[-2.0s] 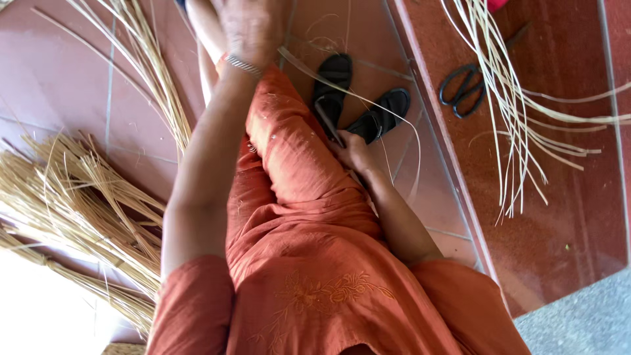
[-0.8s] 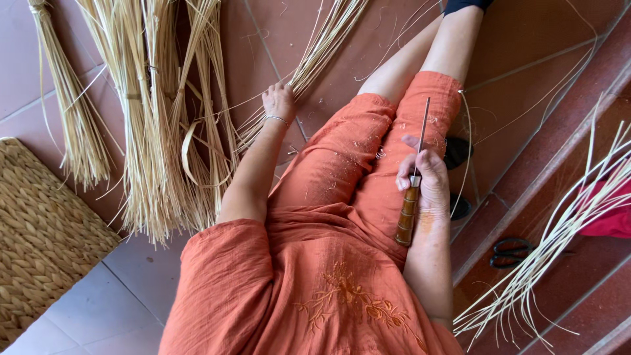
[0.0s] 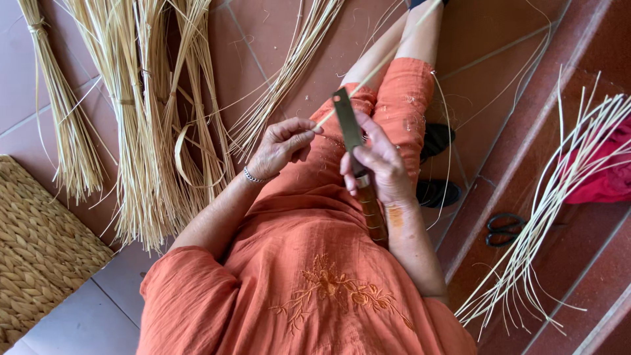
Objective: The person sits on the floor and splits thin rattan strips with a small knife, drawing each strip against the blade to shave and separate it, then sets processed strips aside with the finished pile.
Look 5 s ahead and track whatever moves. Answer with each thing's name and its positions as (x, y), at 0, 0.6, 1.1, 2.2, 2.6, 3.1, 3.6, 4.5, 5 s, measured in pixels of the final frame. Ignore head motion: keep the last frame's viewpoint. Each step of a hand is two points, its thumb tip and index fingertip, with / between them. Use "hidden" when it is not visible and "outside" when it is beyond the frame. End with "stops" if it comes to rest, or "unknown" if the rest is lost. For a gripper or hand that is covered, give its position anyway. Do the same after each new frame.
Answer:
small knife with wooden handle: (360, 170) (340, 186) (384, 185) (383, 190) (419, 186) (449, 179) (428, 179) (363, 184) (370, 182)
long thin rattan strip: (394, 49) (426, 88) (442, 113) (379, 141) (336, 143) (318, 143) (289, 114) (362, 156) (372, 153)
left hand: (309, 133)/(317, 131) (310, 153)/(312, 149) (261, 158)/(264, 158) (286, 150)/(291, 151) (253, 145)/(258, 149) (246, 143)/(252, 148) (280, 120)/(282, 112) (331, 162)/(333, 162) (315, 166)/(315, 169)
right hand: (361, 149)/(356, 114) (338, 164)/(327, 147) (391, 157)/(384, 129) (388, 168)/(386, 144) (432, 167)/(432, 140) (465, 162)/(475, 134) (445, 167)/(448, 133) (367, 164)/(364, 155) (376, 161)/(374, 156)

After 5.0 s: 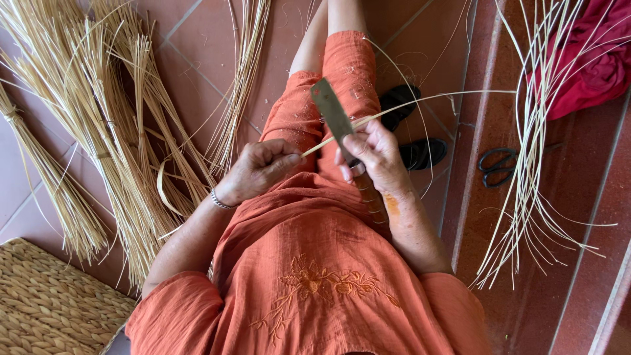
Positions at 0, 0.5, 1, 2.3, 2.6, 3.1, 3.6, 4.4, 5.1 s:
small knife with wooden handle: (351, 158) (376, 151) (401, 140) (376, 140) (397, 125) (328, 182) (341, 176) (349, 169) (366, 153)
long thin rattan strip: (345, 130) (328, 145) (309, 155) (436, 68) (433, 70) (419, 69) (419, 77) (415, 83) (423, 85)
left hand: (296, 159)/(298, 163) (275, 173)/(282, 173) (255, 181)/(262, 182) (290, 152)/(295, 151) (286, 165)/(287, 163) (308, 167)/(318, 163) (302, 179)/(311, 179) (291, 192)/(296, 194) (269, 203)/(277, 205)
right hand: (350, 136)/(348, 133) (378, 127)/(377, 124) (404, 120)/(403, 117) (376, 118)/(372, 105) (400, 102)/(397, 81) (322, 167)/(319, 158) (336, 157)/(335, 151) (343, 150)/(345, 144) (363, 134)/(364, 128)

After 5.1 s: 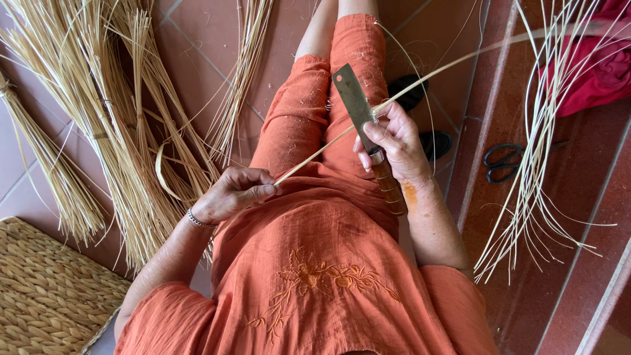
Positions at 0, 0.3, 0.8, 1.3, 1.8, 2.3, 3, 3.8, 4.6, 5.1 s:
small knife with wooden handle: (371, 143) (377, 137) (342, 156) (367, 145) (390, 139) (410, 133) (441, 127) (370, 146) (348, 133) (341, 149)
long thin rattan strip: (434, 73) (425, 83) (344, 123) (325, 140) (291, 164) (265, 177) (229, 141) hidden (370, 77) (364, 92)
left hand: (270, 191)/(277, 193) (254, 190)/(262, 190) (309, 153)/(307, 152) (280, 172)/(283, 173) (259, 184)/(263, 182) (242, 190)/(245, 191) (236, 145)/(239, 146) unknown
right hand: (368, 123)/(370, 117) (378, 117)/(379, 111) (337, 137)/(338, 131) (366, 125)/(368, 118) (393, 119)/(395, 111) (415, 111)/(417, 105) (450, 112)/(444, 88) (370, 125)/(351, 97) (346, 111)/(340, 93) (337, 132)/(330, 114)

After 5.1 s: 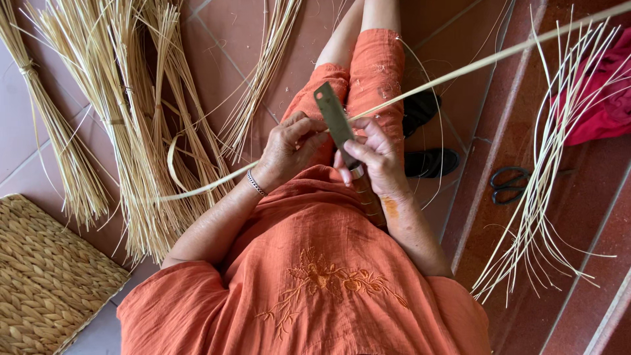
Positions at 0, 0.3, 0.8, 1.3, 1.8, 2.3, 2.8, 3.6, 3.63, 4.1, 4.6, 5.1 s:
small knife with wooden handle: (352, 160) (342, 165) (358, 162) (383, 153) (347, 171) (381, 158) (411, 148) (364, 175) (365, 175) (427, 177) (436, 187) (441, 185)
long thin rattan strip: (380, 106) (366, 121) (359, 134) (333, 153) (321, 158) (298, 175) (282, 184) (326, 143) (328, 143) (418, 137) (375, 126) (359, 119)
left hand: (324, 136)/(326, 126) (324, 151)/(327, 146) (307, 172)/(308, 167) (287, 183)/(288, 180) (315, 170)/(318, 166) (299, 180)/(299, 178) (282, 190)/(284, 186) (319, 148)/(322, 141) (325, 148)/(328, 141) (300, 110)/(300, 93) (317, 123)/(324, 96) (329, 115)/(338, 115)
right hand: (350, 143)/(344, 124) (338, 148)/(335, 140) (354, 147)/(350, 140) (381, 135)/(381, 129) (345, 155)/(344, 150) (380, 140)/(381, 134) (416, 131)/(417, 127) (365, 157)/(356, 136) (367, 157)/(358, 139) (440, 162)/(437, 143) (452, 175)/(447, 153) (455, 177)/(455, 153)

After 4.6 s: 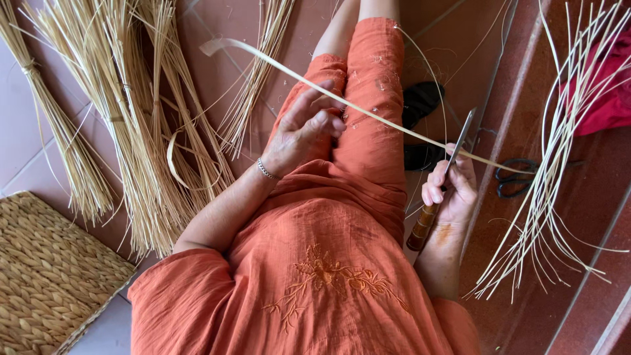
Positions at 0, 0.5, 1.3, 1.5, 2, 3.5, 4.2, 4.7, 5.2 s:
small knife with wooden handle: (443, 181) (448, 180) (483, 216) (533, 244) (510, 268) (408, 143) (382, 135) (352, 141) (354, 133)
long thin rattan strip: (380, 120) (363, 114) (470, 168) (581, 206) (557, 216) hidden hidden hidden hidden
long thin rattan strip: hidden hidden hidden hidden hidden hidden (268, 46) (272, 27) (424, 12)
left hand: (320, 120)/(328, 91) (333, 110)/(342, 111) (268, 88)/(271, 93) (240, 79)/(249, 95) (264, 98)/(268, 107) (249, 81)/(244, 76) (246, 105)/(246, 103) (249, 113)/(248, 109) (295, 133)/(298, 126)
right hand: (458, 170)/(454, 146) (461, 171)/(462, 147) (503, 211)/(508, 197) (571, 247)/(580, 234) (541, 269)/(546, 257) (412, 121)/(399, 104) (381, 110)/(369, 91) (348, 119)/(331, 97) (346, 109)/(338, 89)

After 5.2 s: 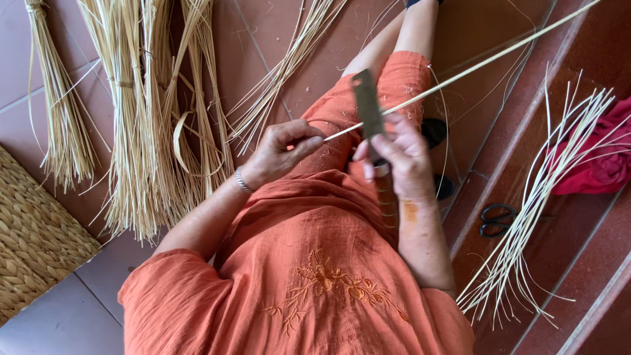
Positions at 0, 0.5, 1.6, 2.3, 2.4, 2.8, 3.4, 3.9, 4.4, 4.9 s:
small knife with wooden handle: (379, 158) (361, 174) (343, 178) (356, 174) (360, 168) (372, 162) (383, 153) (362, 156) (366, 157) (383, 152)
long thin rattan strip: (463, 72) (440, 85) (436, 92) (424, 97) (426, 97) (424, 107) (418, 111) (421, 108) (397, 121) (390, 124)
left hand: (321, 145)/(323, 140) (324, 157)/(329, 149) (313, 163)/(318, 155) (303, 172)/(308, 167) (301, 173)/(306, 169) (287, 176)/(293, 172) (272, 180)/(276, 178) (291, 165)/(296, 152) (312, 157)/(309, 153) (289, 163)/(285, 161)
right hand: (377, 136)/(372, 116) (361, 151)/(355, 137) (344, 160)/(339, 142) (356, 151)/(354, 144) (359, 149)/(358, 142) (373, 143)/(376, 136) (385, 133)/(388, 127) (364, 137)/(367, 133) (368, 141)/(372, 135) (386, 134)/(391, 128)

